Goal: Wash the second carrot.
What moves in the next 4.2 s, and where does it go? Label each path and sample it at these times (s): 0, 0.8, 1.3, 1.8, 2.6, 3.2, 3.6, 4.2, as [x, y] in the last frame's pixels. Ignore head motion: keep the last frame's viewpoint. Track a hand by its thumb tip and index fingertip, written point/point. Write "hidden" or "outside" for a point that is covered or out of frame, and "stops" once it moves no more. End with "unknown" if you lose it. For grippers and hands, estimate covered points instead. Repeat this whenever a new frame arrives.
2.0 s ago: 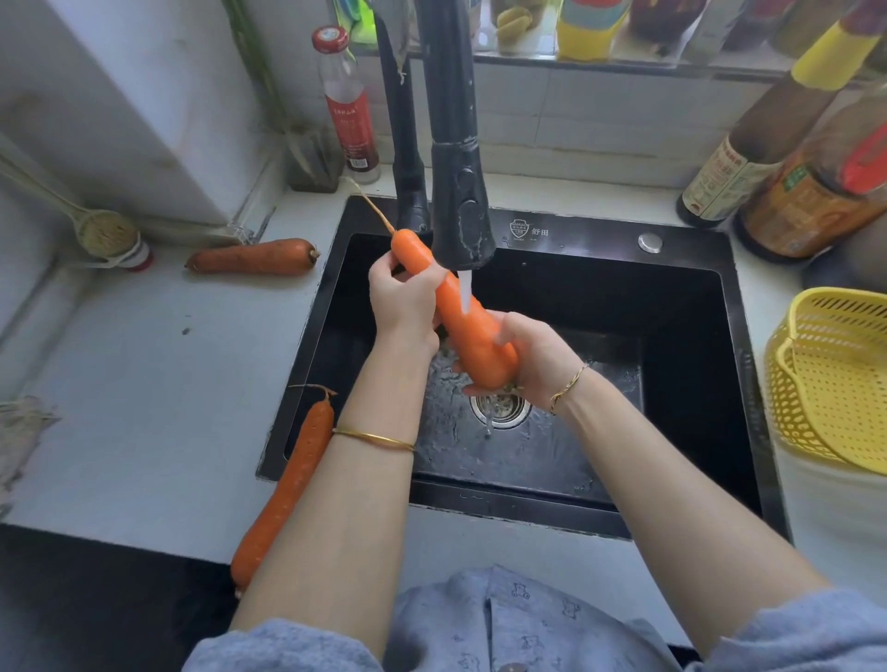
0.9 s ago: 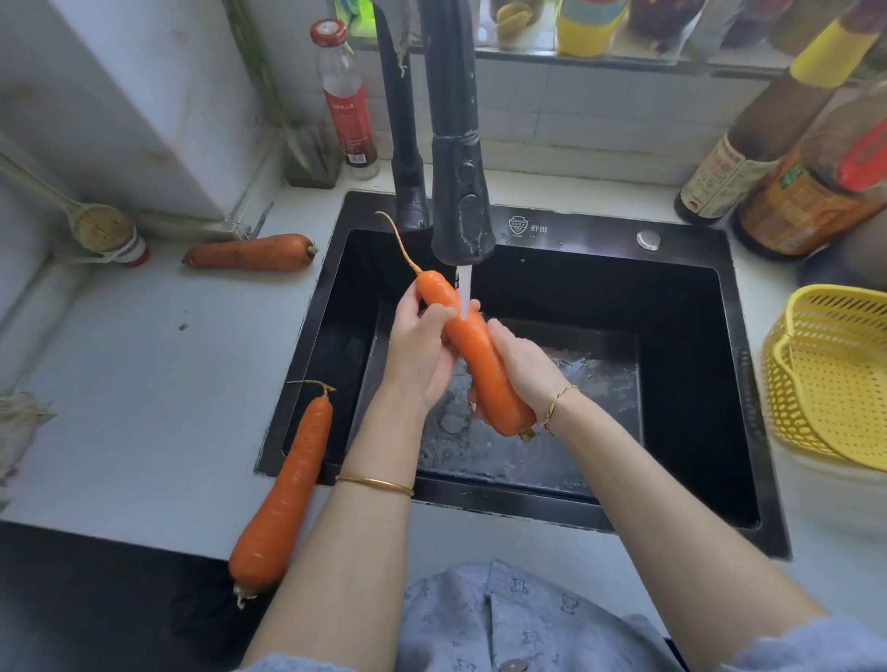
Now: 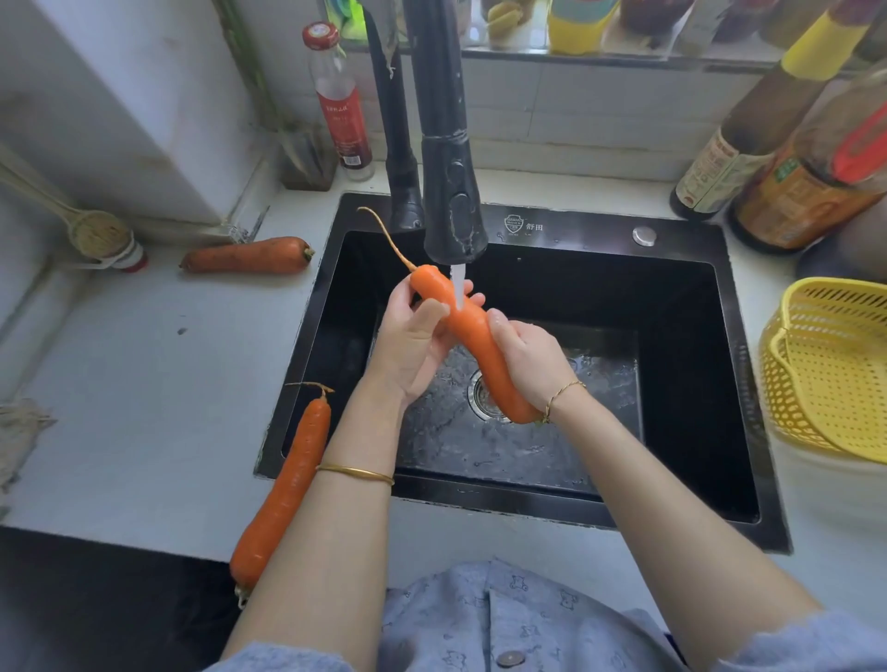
left hand: [457, 303]/[444, 275] [453, 299]/[446, 285] [453, 303]/[452, 293] [452, 304]/[452, 277] [461, 322]/[439, 276] [468, 321]/[441, 284] [464, 329]/[442, 278] [474, 316]/[460, 283]
right hand: [495, 304]/[490, 354] [482, 295]/[484, 347] [476, 294]/[482, 349] [481, 286]/[473, 343] [478, 289]/[467, 345] [483, 289]/[470, 338] [484, 291]/[472, 352] [469, 304]/[463, 345]

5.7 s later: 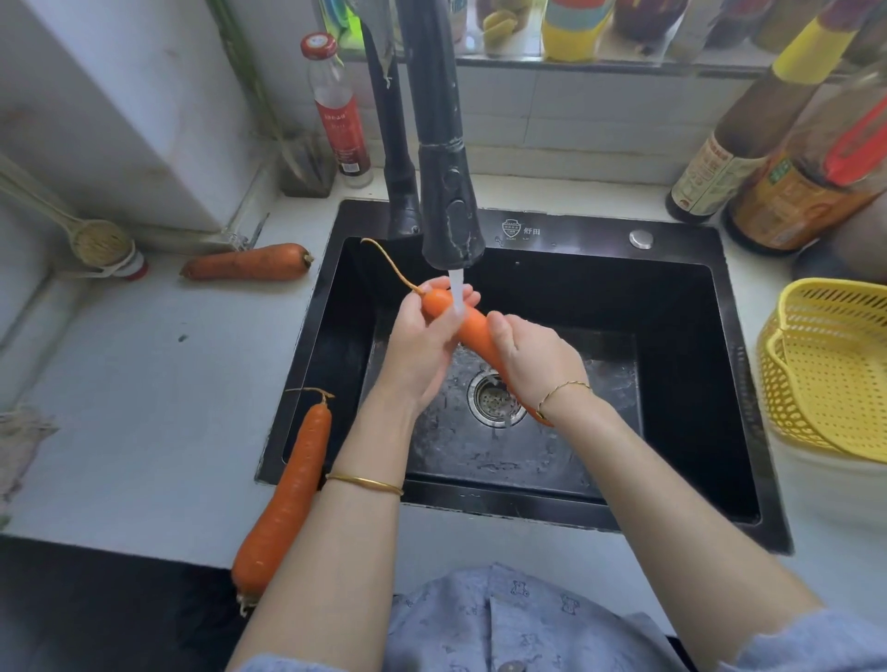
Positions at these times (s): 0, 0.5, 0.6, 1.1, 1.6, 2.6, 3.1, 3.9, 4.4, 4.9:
carrot with long thin root: [484, 342] [501, 369] [499, 370] [493, 363] [489, 358] [488, 356] [495, 368] [485, 349] [457, 331] [441, 298]
left hand: [465, 303]/[456, 284] [459, 316]/[468, 301] [456, 323]/[465, 303] [459, 309]/[451, 296] [453, 302]/[448, 288] [467, 298]/[452, 293] [459, 309]/[460, 280] [420, 297]/[441, 293] [423, 264]/[433, 273] [414, 258]/[389, 235]
right hand: [495, 312]/[500, 344] [500, 323]/[495, 375] [496, 324]/[493, 374] [490, 313]/[489, 364] [496, 311]/[491, 349] [489, 311]/[493, 357] [470, 327]/[464, 398] [471, 310]/[429, 345] [461, 306]/[426, 346] [469, 328]/[445, 338]

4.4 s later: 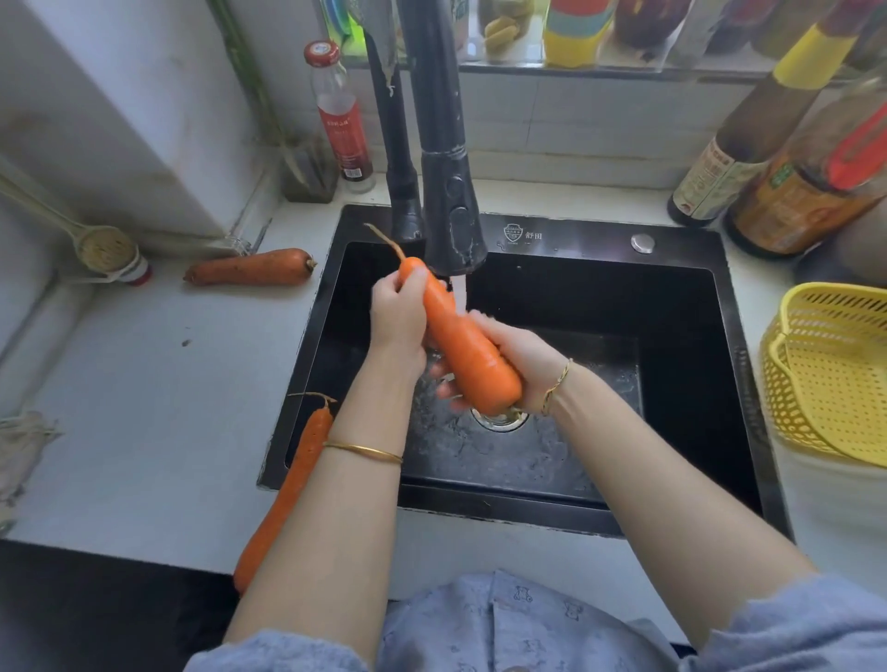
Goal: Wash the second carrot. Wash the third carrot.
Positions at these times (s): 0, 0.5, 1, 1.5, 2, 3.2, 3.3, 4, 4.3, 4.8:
carrot with long thin root: [459, 335] [443, 303] [461, 340] [474, 359] [472, 353] [317, 400] [276, 422] [244, 468] stops
left hand: [425, 269]/[435, 278] [416, 263]/[392, 240] [496, 329]/[441, 297] [461, 279]/[421, 268] [470, 291]/[443, 274] [345, 404]/[337, 386] [303, 417]/[304, 402] [266, 470]/[239, 434] [275, 401]/[253, 393] [272, 274]/[288, 239]
right hand: [463, 311]/[428, 351] [471, 333]/[447, 343] [479, 346]/[463, 370] [480, 377]/[466, 413] [464, 379]/[456, 402] [348, 400]/[345, 411] [340, 394]/[336, 398] [331, 386]/[330, 387] [340, 363]/[329, 364] [393, 341]/[387, 343]

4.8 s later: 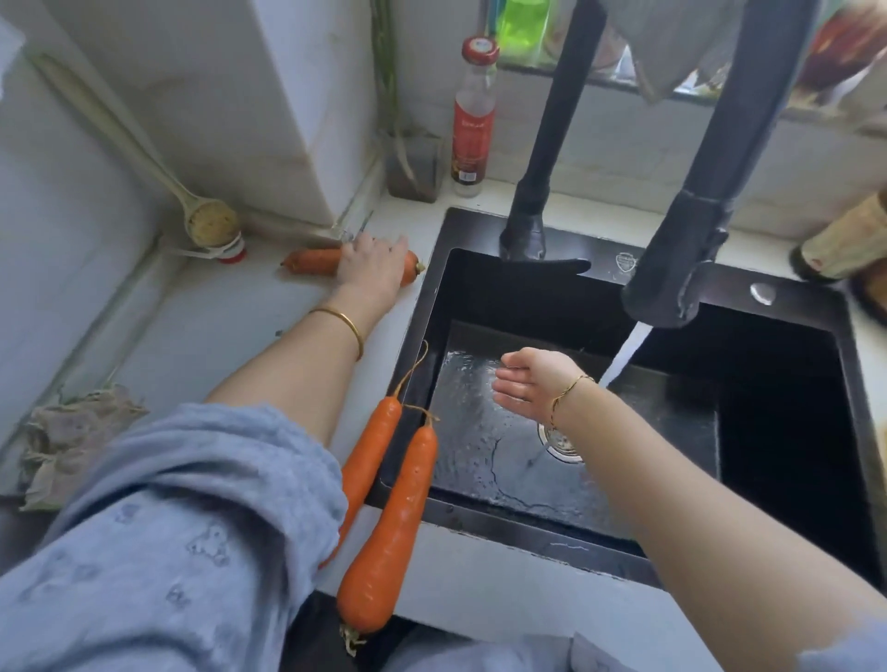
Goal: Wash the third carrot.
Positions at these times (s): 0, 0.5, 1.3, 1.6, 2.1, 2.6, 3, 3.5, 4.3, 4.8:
shorter carrot with dark spots: [349, 263] [539, 293] [608, 384] [629, 420] [623, 407] [628, 415] [640, 424] [641, 426] [631, 421] [630, 415]
left hand: [379, 272]/[398, 237] [553, 324]/[568, 270] [591, 328]/[590, 347] [613, 339]/[610, 341] [580, 327]/[617, 340] [649, 361]/[603, 346] [614, 362]/[619, 349] [625, 362]/[618, 345] [598, 341]/[607, 341] [612, 349]/[616, 348]
right hand: [505, 363]/[499, 365] [573, 380]/[552, 370] [643, 350]/[610, 384] [616, 350]/[597, 388] [613, 368]/[608, 368] [624, 358]/[603, 391] [634, 363]/[612, 417] [636, 358]/[614, 401] [632, 345]/[608, 390] [636, 343]/[613, 387]

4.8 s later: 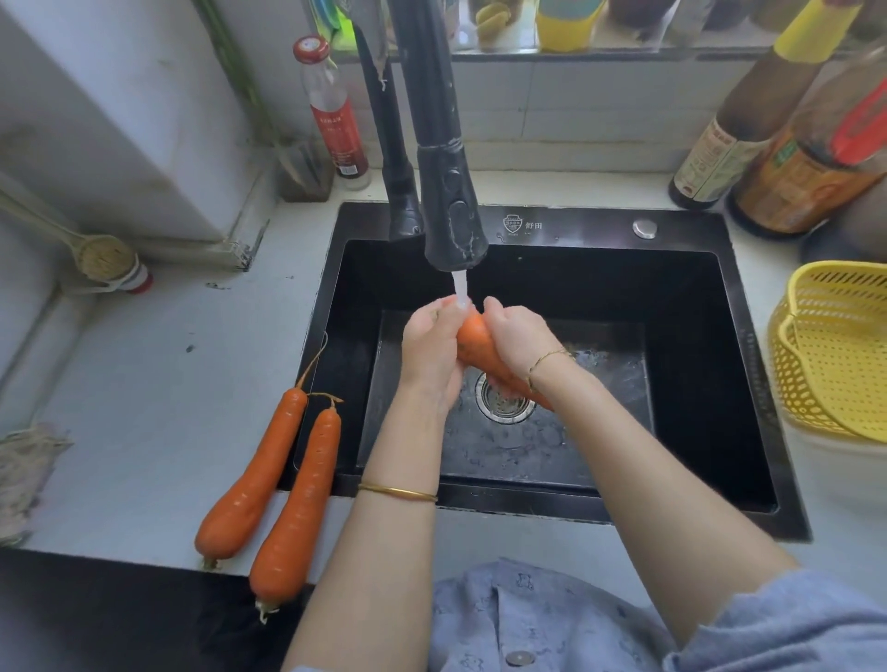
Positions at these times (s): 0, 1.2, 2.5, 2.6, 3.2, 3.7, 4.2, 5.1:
shorter carrot with dark spots: [498, 363] [508, 341] [467, 320] [459, 319] [471, 324] [447, 315] [451, 312] [436, 313]
left hand: [468, 304]/[474, 303] [449, 319]/[462, 335] [433, 336]/[451, 339] [425, 335]/[445, 339] [470, 338]/[484, 334] [472, 329]/[454, 331] [483, 327]/[476, 317] [460, 297]/[454, 315]
right hand: [493, 295]/[483, 340] [485, 291]/[492, 314] [468, 311]/[458, 325] [449, 336]/[441, 326] [480, 325]/[458, 327] [476, 304]/[458, 324] [485, 301]/[459, 314] [467, 302]/[459, 327]

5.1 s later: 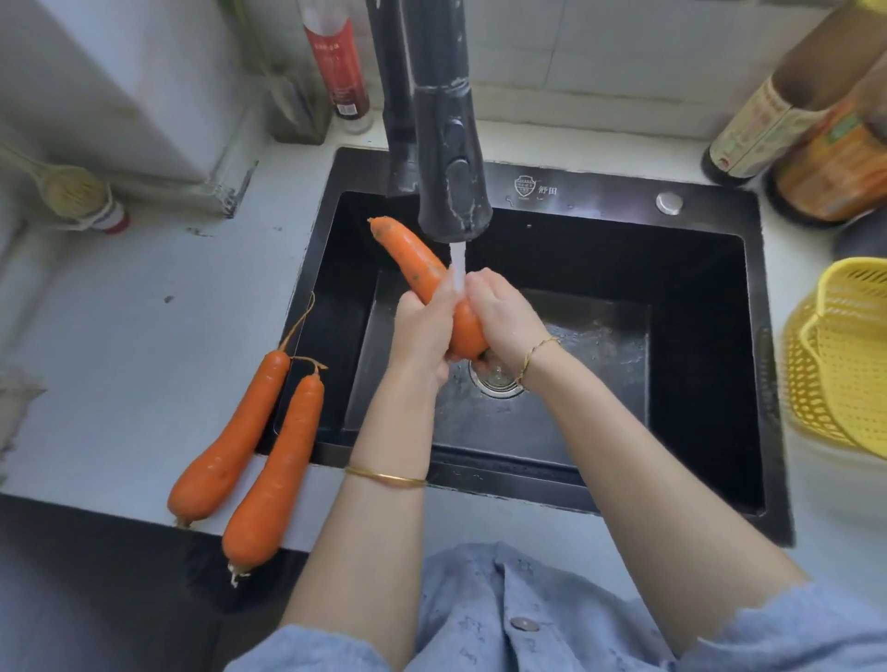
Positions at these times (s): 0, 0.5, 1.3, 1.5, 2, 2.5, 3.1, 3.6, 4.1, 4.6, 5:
shorter carrot with dark spots: [431, 283] [412, 261] [439, 272] [434, 268] [424, 266] [416, 263] [420, 266] [419, 268] [419, 268] [417, 268] [424, 270]
left hand: [459, 268]/[451, 286] [438, 258]/[434, 270] [464, 275]/[455, 268] [457, 268]/[446, 265] [445, 262]/[440, 270] [436, 260]/[432, 271] [440, 262]/[428, 275] [439, 262]/[427, 276] [432, 260]/[427, 274] [430, 260]/[429, 270] [434, 259]/[426, 259]
right hand: [466, 274]/[455, 301] [454, 291]/[444, 276] [476, 318]/[460, 292] [472, 310]/[457, 288] [463, 305]/[457, 288] [452, 315]/[446, 290] [445, 316]/[446, 293] [448, 316]/[445, 294] [457, 313]/[442, 286] [464, 319]/[439, 284] [455, 310]/[444, 288]

